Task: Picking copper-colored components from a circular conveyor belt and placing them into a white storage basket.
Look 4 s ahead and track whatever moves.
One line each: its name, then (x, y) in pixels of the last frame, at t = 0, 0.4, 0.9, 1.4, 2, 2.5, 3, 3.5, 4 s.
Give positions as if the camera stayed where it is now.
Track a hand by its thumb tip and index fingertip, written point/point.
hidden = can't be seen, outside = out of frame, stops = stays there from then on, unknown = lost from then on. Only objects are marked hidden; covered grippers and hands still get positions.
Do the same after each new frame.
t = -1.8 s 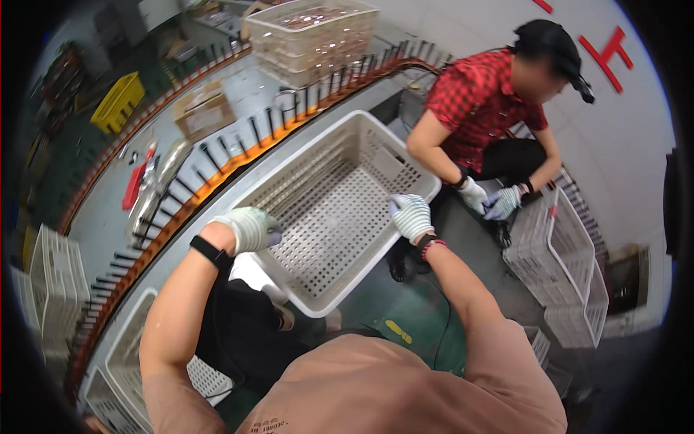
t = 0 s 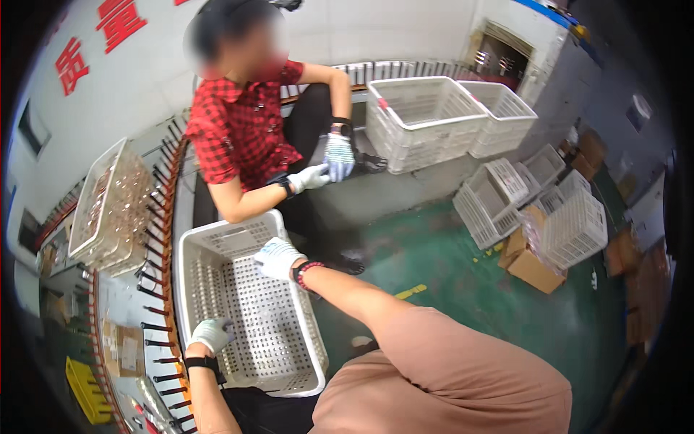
left hand: (232, 334)/(228, 322) (237, 324)/(233, 317) (242, 326)/(238, 317) (242, 326)/(237, 319) (243, 336)/(239, 327) (242, 324)/(237, 317) (241, 326)/(237, 317) (240, 331)/(234, 323) (234, 370)/(227, 362)

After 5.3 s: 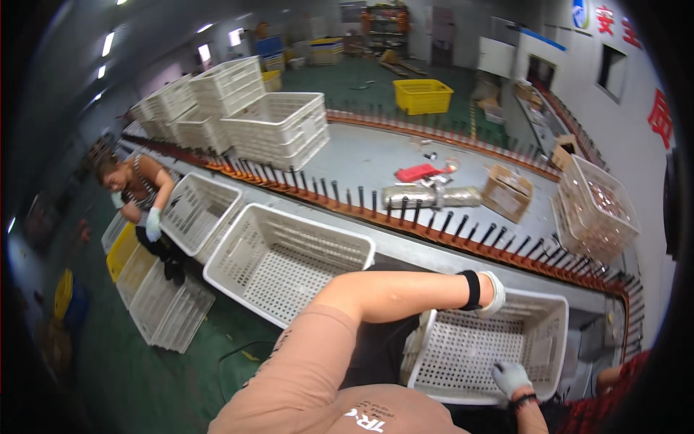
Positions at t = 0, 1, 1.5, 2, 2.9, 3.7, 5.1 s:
left hand: (481, 311)/(485, 305) (483, 301)/(482, 294) (479, 307)/(480, 300) (477, 314)/(483, 311) (492, 317)/(494, 312) (493, 326)/(494, 321) (485, 343)/(488, 336)
right hand: (494, 369)/(496, 369) (534, 381)/(535, 380) (531, 378)/(534, 376) (532, 387)/(534, 382) (534, 378)/(532, 382) (533, 380)/(532, 385) (540, 384)/(539, 384)

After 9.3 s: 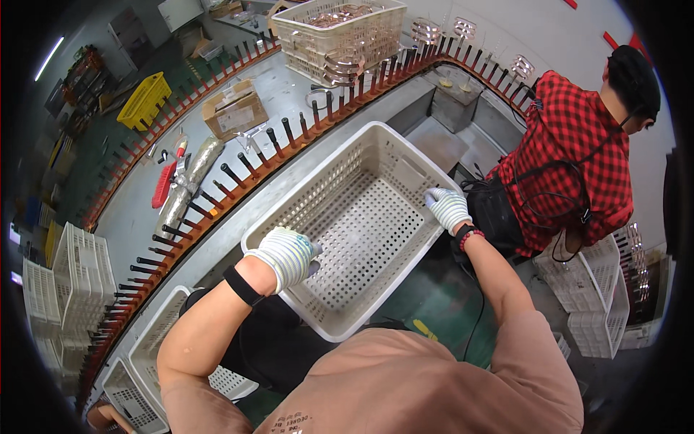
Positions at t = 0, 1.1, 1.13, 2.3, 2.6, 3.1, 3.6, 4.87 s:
bunch of copper rings: (343, 67) (273, 112) (266, 117) (331, 77) (268, 121) (320, 92) (351, 54) (356, 46)
left hand: (313, 267)/(315, 253) (269, 275)/(266, 263) (266, 276)/(263, 265) (249, 284)/(248, 272) (239, 294)/(236, 284) (237, 289)/(236, 278) (242, 285)/(240, 274) (222, 291)/(218, 284)
right hand: (428, 198)/(430, 194) (293, 88)/(303, 100) (285, 93)/(297, 103) (343, 65)/(344, 74) (290, 98)/(299, 92) (344, 76)/(343, 73) (367, 44)/(370, 43) (353, 56)/(365, 59)

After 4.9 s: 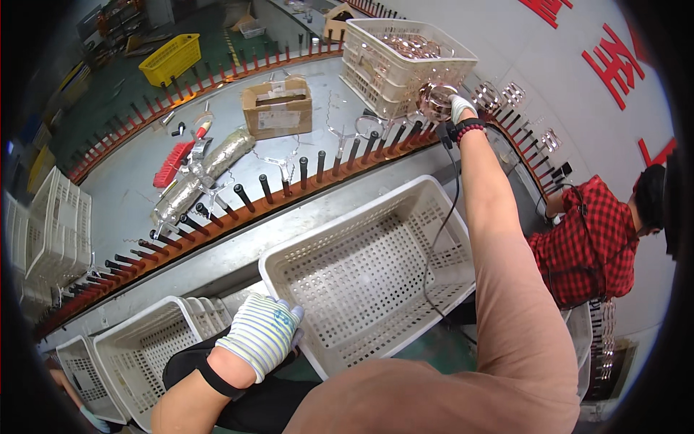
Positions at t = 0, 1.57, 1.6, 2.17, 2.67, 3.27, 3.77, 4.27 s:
bunch of copper rings: (437, 101) (386, 198) (386, 198) (400, 150) (332, 142) (445, 100) (353, 131) (426, 104)
left hand: (289, 335)/(280, 325) (285, 334)/(281, 318) (285, 334)/(281, 318) (275, 346)/(269, 333) (262, 349)/(259, 334) (254, 356)/(247, 345) (234, 362)/(229, 349) (230, 360)/(225, 350)
right hand: (422, 108)/(425, 114) (411, 176)/(403, 158) (411, 176)/(403, 158) (414, 142)/(412, 135) (337, 129)/(348, 132) (459, 101)/(462, 106) (357, 124)/(368, 128) (431, 106)/(433, 98)

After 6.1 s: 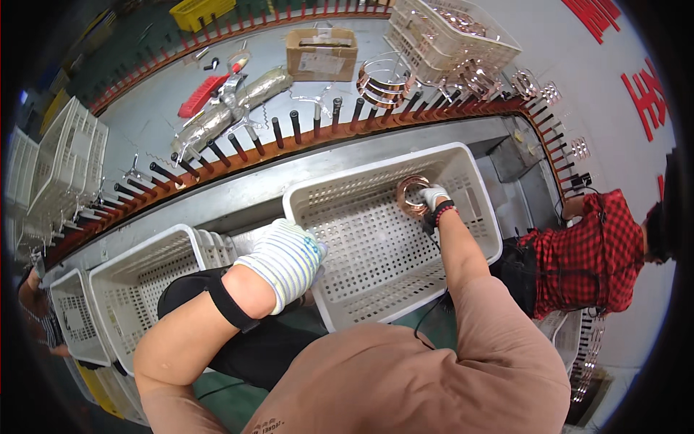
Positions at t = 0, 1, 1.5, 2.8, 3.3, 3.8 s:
bunch of copper rings: (413, 195) hidden hidden (437, 199) stops
bunch of copper rings: (385, 81) (354, 73) (403, 176) (487, 242) stops
bunch of copper rings: hidden hidden (441, 86) (286, 79) (319, 46) (314, 65)
left hand: (315, 268)/(309, 257) (314, 220)/(315, 202) (415, 137)/(405, 163) (267, 61)/(259, 89) (313, 17)/(319, 19) (297, 60)/(297, 57)
right hand: (418, 194)/(423, 190) (381, 75)/(379, 81) (400, 183)/(398, 204) (500, 233)/(501, 226) (501, 239)/(506, 228) (499, 228)/(502, 221)

